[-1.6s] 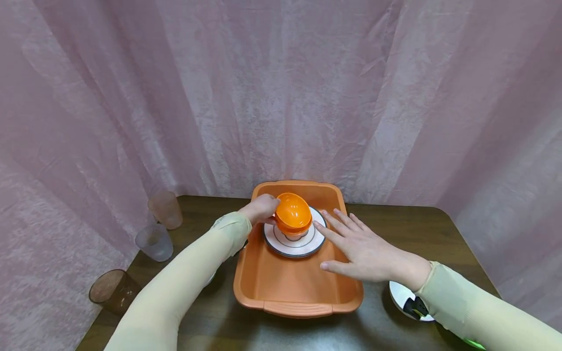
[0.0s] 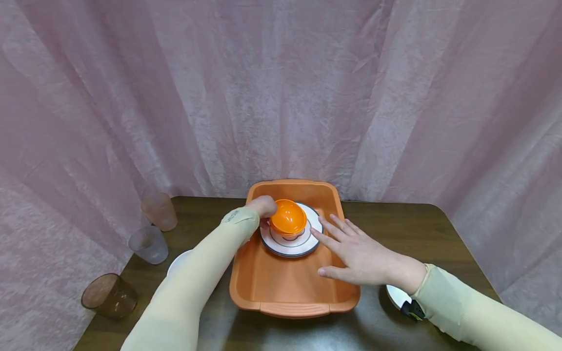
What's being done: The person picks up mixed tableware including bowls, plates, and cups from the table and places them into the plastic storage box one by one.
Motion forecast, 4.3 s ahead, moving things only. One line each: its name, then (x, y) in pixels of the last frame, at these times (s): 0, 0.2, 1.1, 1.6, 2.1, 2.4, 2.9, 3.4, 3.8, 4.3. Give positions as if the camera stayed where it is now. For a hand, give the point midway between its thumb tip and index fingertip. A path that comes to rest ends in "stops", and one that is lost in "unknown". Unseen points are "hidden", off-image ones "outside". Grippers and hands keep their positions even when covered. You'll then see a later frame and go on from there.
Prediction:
left hand: (270, 213) (270, 214) (282, 211) (262, 243) (256, 254) unknown
right hand: (311, 248) (313, 248) (326, 246) (341, 251) (348, 260) (344, 260) (316, 261) (268, 261) (235, 266) (218, 266)

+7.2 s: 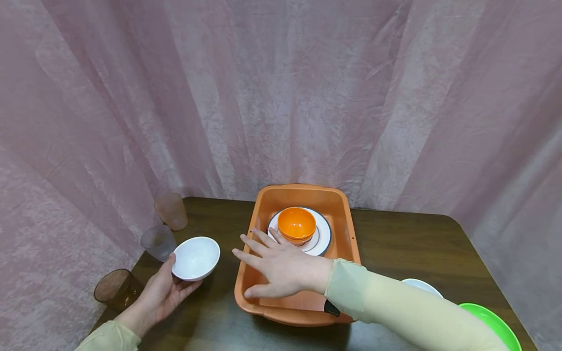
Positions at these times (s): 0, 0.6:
small white bowl: (195, 258) (221, 233)
left hand: (176, 253) (199, 223)
right hand: (237, 271) (272, 256)

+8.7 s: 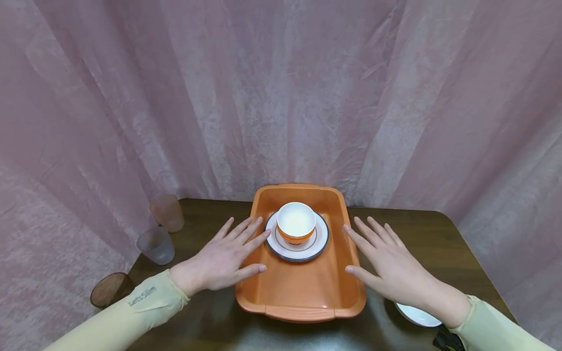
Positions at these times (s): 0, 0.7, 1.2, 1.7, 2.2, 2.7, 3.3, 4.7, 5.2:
left hand: (267, 247) (267, 251) (270, 251) (283, 255) (319, 271) (345, 301) (356, 347) outside outside
right hand: (342, 246) (345, 257) (347, 257) (367, 248) (405, 242) (414, 261) (404, 297) unknown

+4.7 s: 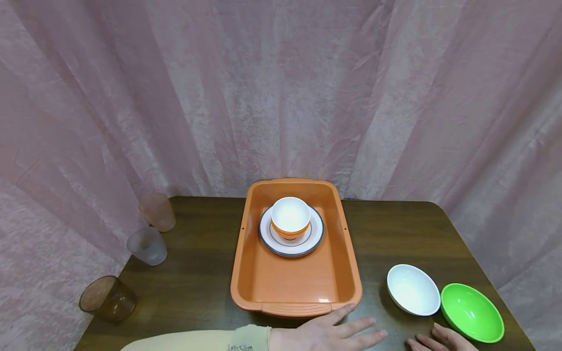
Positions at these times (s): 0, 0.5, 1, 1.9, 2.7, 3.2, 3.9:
wider white bowl: (414, 290) (414, 290) (415, 290) (413, 286) (414, 272) (416, 257) hidden
left hand: outside outside outside outside (363, 331) (350, 303) unknown

